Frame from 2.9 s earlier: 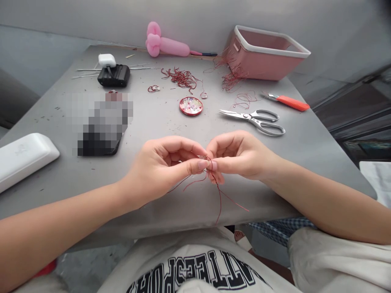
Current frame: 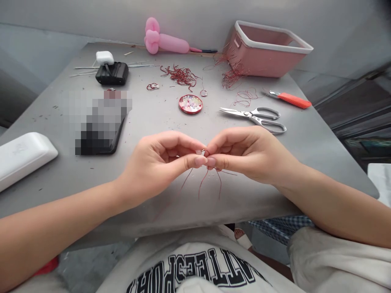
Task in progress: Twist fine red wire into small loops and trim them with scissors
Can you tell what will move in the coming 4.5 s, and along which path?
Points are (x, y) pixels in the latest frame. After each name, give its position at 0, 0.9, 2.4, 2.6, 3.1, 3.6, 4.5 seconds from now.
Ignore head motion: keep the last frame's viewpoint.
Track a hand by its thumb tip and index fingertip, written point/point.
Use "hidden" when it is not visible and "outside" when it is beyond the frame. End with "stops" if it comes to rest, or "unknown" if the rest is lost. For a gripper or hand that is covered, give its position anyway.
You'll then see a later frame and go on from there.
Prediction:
twisted red wire piece: (205, 160) (207, 161) (209, 165) (209, 163) (210, 173) (209, 168) (208, 164)
left hand: (212, 162)/(206, 153) (207, 160)/(204, 155) (211, 165)/(202, 161) (210, 162)/(200, 157) (220, 185)/(203, 171) (208, 178)/(208, 183) (210, 167)/(212, 163)
right hand: (205, 169)/(206, 161) (207, 157)/(205, 162) (207, 156)/(213, 153) (207, 155)/(208, 158) (213, 152)/(211, 167) (207, 160)/(211, 170) (216, 166)/(220, 182)

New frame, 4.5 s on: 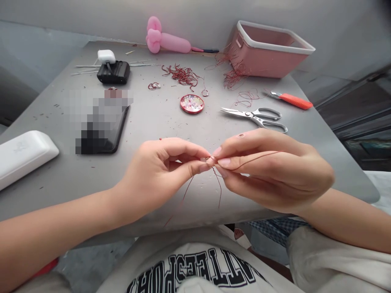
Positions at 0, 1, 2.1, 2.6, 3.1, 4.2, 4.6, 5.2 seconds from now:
twisted red wire piece: (211, 164) (207, 161) (207, 163) (205, 157) (207, 163) stops
left hand: (213, 167)/(215, 163) (218, 171)/(210, 163) (212, 168)/(203, 159) (210, 159)/(196, 152) (216, 165)/(201, 159) (208, 165)/(207, 164) (204, 162)/(206, 161) (205, 154)/(205, 156)
right hand: (219, 165)/(223, 182) (216, 170)/(229, 188) (209, 164)/(214, 166) (204, 159)/(202, 156) (203, 160)/(205, 164) (203, 150)/(203, 152) (202, 157)/(211, 154) (211, 166)/(212, 179)

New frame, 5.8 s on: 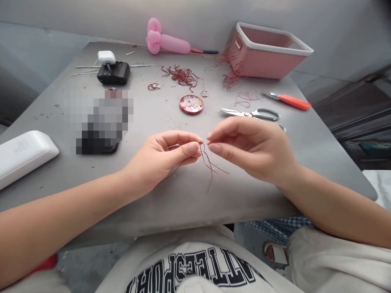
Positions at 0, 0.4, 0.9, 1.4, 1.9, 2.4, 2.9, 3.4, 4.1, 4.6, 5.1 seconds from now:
twisted red wire piece: (203, 154) (205, 158) (205, 156) (205, 158) (210, 166) (206, 161) (203, 160) (199, 156) (202, 158) (203, 161) (205, 162)
left hand: (204, 144)/(202, 143) (213, 157)/(203, 148) (206, 153)/(200, 151) (210, 153)/(199, 151) (215, 173)/(207, 169) (207, 165)/(206, 160) (204, 160)/(201, 157) (198, 147)/(196, 149) (204, 154)/(197, 155) (207, 162)/(202, 159) (204, 155)/(198, 153)
right hand: (209, 149)/(206, 149) (203, 161)/(208, 157) (206, 153)/(206, 158) (205, 155)/(204, 157) (210, 150)/(212, 159) (202, 146)/(203, 150) (213, 161)/(214, 177) (207, 164)/(204, 178) (201, 166)/(201, 155) (206, 157)/(213, 164) (201, 161)/(202, 161)

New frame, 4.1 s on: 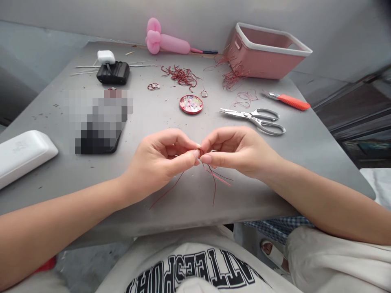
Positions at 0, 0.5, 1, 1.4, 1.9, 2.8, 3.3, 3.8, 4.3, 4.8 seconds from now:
twisted red wire piece: (202, 158) (203, 161) (204, 162) (204, 162) (208, 164) (206, 165) (201, 156) (202, 156) (202, 160) (204, 160)
left hand: (203, 154)/(196, 155) (206, 162)/(202, 159) (204, 155)/(198, 153) (204, 157)/(198, 156) (208, 166)/(204, 166) (209, 173)/(207, 170) (204, 156)/(202, 156) (202, 151)/(196, 152) (208, 159)/(198, 158) (203, 155)/(198, 155)
right hand: (200, 166)/(201, 155) (206, 158)/(213, 164) (201, 161)/(201, 161) (204, 159)/(201, 161) (209, 154)/(210, 163) (204, 153)/(206, 160) (214, 165)/(215, 178) (262, 152)/(213, 160) (204, 162)/(206, 159) (206, 158)/(203, 160)

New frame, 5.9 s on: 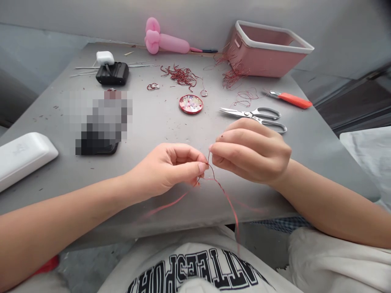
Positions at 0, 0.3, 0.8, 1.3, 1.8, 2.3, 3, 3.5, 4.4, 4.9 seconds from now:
twisted red wire piece: (210, 169) (206, 162) (204, 159) (200, 156) (199, 153) (201, 160) (197, 145) (189, 129) (199, 147) (197, 141)
left hand: (210, 168)/(206, 169) (206, 165)/(199, 167) (203, 158)/(199, 164) (203, 152)/(202, 156) (201, 146)/(198, 150) (207, 153)/(203, 155) (194, 138)/(190, 138) (185, 133)/(179, 130) (203, 150)/(196, 151) (198, 140)/(191, 145)
right hand: (207, 151)/(211, 160) (201, 151)/(202, 162) (206, 157)/(211, 159) (209, 166)/(207, 178) (213, 147)/(203, 149) (201, 164)/(204, 159) (246, 128)/(224, 134) (205, 157)/(187, 142) (198, 147)/(200, 151) (198, 141)/(199, 142)

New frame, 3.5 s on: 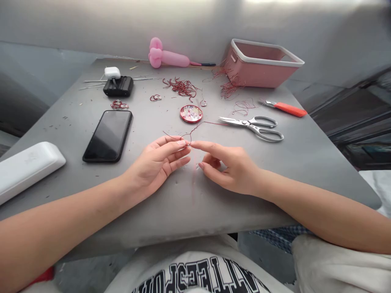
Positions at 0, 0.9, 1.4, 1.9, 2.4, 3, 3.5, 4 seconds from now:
twisted red wire piece: (190, 139) (199, 156) (197, 150) (198, 153) (197, 156) (201, 156) (203, 171) (201, 166)
left hand: (186, 143)/(180, 140) (203, 159)/(196, 160) (198, 150)/(192, 154) (199, 152)/(195, 156) (202, 158)/(198, 158) (204, 154)/(200, 159) (205, 172)/(206, 178) (203, 167)/(201, 171)
right hand: (206, 165)/(188, 151) (199, 156)/(200, 160) (199, 151)/(200, 152) (199, 152)/(202, 155) (197, 160)/(200, 161) (219, 143)/(211, 146) (213, 138)/(206, 150) (216, 156)/(203, 162)

